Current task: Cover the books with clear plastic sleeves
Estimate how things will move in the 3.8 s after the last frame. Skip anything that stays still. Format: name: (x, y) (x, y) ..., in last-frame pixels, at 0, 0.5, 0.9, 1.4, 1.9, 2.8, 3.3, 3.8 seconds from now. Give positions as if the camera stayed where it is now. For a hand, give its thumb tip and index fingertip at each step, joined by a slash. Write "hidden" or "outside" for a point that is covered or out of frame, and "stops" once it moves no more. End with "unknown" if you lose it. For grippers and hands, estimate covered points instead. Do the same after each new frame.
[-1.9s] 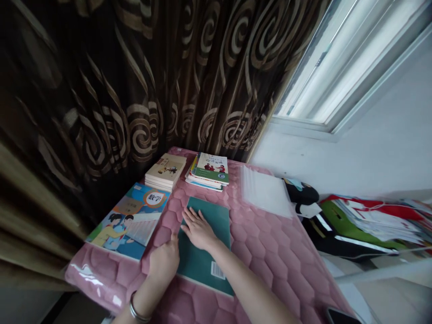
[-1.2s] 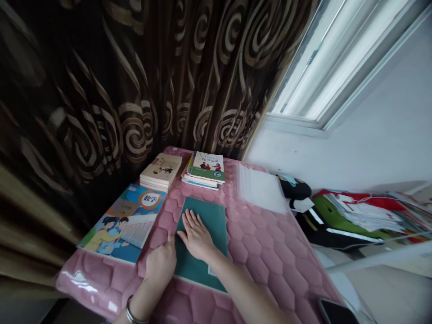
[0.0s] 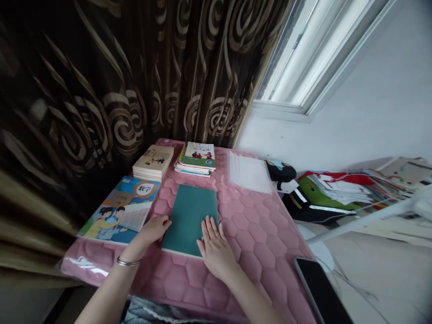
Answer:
teal book in clear plastic sleeve: (192, 218) (194, 221) (194, 220) (195, 224) (195, 223) (195, 217) (206, 216) (208, 222)
right hand: (197, 241)/(202, 222) (160, 266)/(159, 238) (173, 235)/(166, 222) (175, 192)/(176, 184) (197, 195)/(201, 187) (195, 208)/(197, 199) (235, 194)/(219, 202) (223, 199)/(220, 197)

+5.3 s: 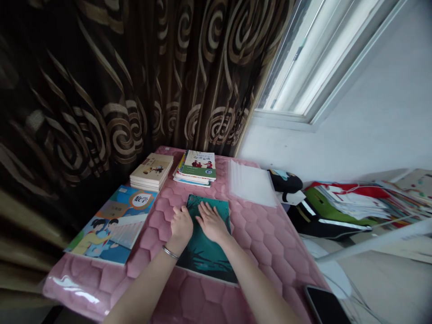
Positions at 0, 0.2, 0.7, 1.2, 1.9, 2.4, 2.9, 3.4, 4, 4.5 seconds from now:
teal book in clear plastic sleeve: (207, 235) (206, 236) (206, 236) (208, 235) (205, 232) (205, 233) (201, 216) stops
left hand: (183, 216)/(181, 207) (183, 215)/(184, 207) (205, 209)/(203, 197) (205, 226)/(203, 210) (192, 252)/(197, 232) (181, 235)/(185, 227) (178, 217)/(185, 212) (210, 250)/(211, 237) (205, 231)/(209, 238) (210, 251)/(210, 237)
right hand: (198, 216)/(199, 205) (212, 209)/(216, 201) (213, 210)/(217, 200) (213, 210)/(217, 201) (201, 254)/(204, 234) (223, 260)/(223, 242) (223, 235)/(218, 224) (226, 228)/(221, 225) (226, 229)/(222, 227) (226, 231)/(222, 229)

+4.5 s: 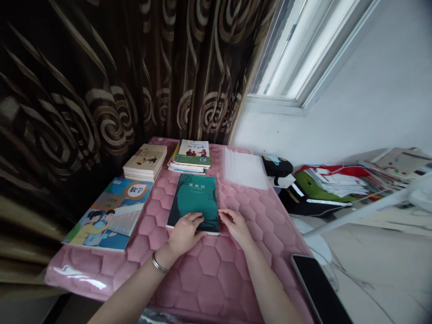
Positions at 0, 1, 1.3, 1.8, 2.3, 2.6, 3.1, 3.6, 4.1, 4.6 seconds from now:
left hand: (206, 232)/(206, 220) (205, 233)/(206, 220) (202, 219)/(205, 222) (201, 218)/(204, 226) (202, 217)/(205, 222) (202, 217)/(206, 220) (203, 222)/(206, 218) (203, 232)/(205, 219) stops
right hand: (220, 214)/(217, 212) (221, 219)/(219, 219) (221, 219)/(219, 220) (220, 220)/(217, 221) (209, 228)/(212, 225) (215, 232)/(210, 225) (209, 245)/(201, 230) (203, 250)/(204, 233) (208, 250)/(209, 235) (222, 250)/(222, 239)

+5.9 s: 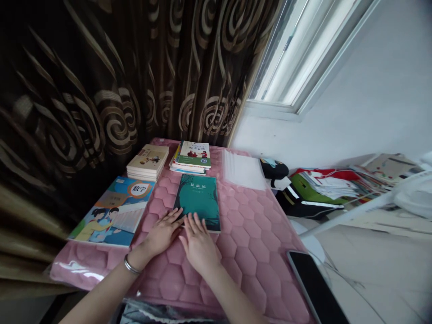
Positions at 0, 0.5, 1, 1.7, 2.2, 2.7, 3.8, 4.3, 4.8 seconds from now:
left hand: (178, 228)/(187, 218) (182, 230)/(187, 217) (183, 226)/(187, 218) (177, 224)/(185, 220) (193, 228)/(195, 227) (179, 215)/(177, 219) (173, 207)/(173, 200) (180, 189)/(174, 183) unknown
right hand: (183, 236)/(186, 219) (201, 234)/(197, 224) (203, 229)/(201, 227) (220, 232)/(211, 228) (205, 230)/(205, 229) (209, 220)/(210, 220) (214, 187)/(220, 187) (227, 206)/(233, 212) (227, 205)/(231, 212)

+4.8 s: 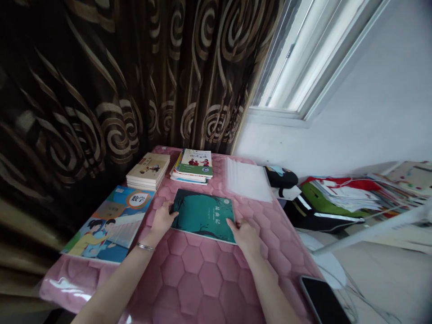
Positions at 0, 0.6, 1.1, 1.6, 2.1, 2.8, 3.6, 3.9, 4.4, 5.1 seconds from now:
right hand: (229, 218)/(233, 225) (231, 227)/(233, 221) (231, 229)/(229, 220) (236, 236)/(230, 227) (209, 235)/(210, 229) (230, 240)/(226, 232) (236, 240)/(227, 232) (209, 235)/(214, 229) (228, 237)/(226, 230) (238, 237)/(229, 230)

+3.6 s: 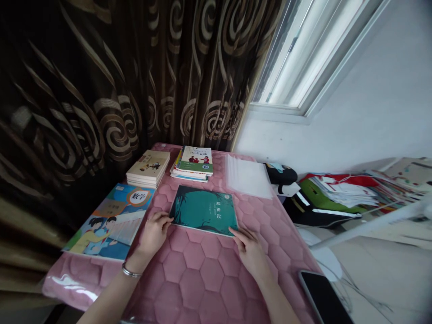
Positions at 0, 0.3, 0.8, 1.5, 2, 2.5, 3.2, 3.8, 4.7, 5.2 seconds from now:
left hand: (169, 223)/(173, 221) (193, 229)/(196, 224) (177, 224)/(179, 217) (169, 222)/(174, 218) (171, 228)/(169, 222) (190, 226)/(188, 217) (182, 203)/(187, 198) (183, 218)/(188, 214) (180, 236)/(184, 231) (172, 234)/(180, 230)
right hand: (237, 237)/(228, 229) (211, 232)/(216, 227) (229, 234)/(227, 227) (239, 234)/(230, 227) (215, 197)/(213, 192) (218, 201)/(222, 201) (221, 214)/(224, 221) (222, 215)/(223, 218) (211, 241)/(212, 238) (224, 245)/(219, 238)

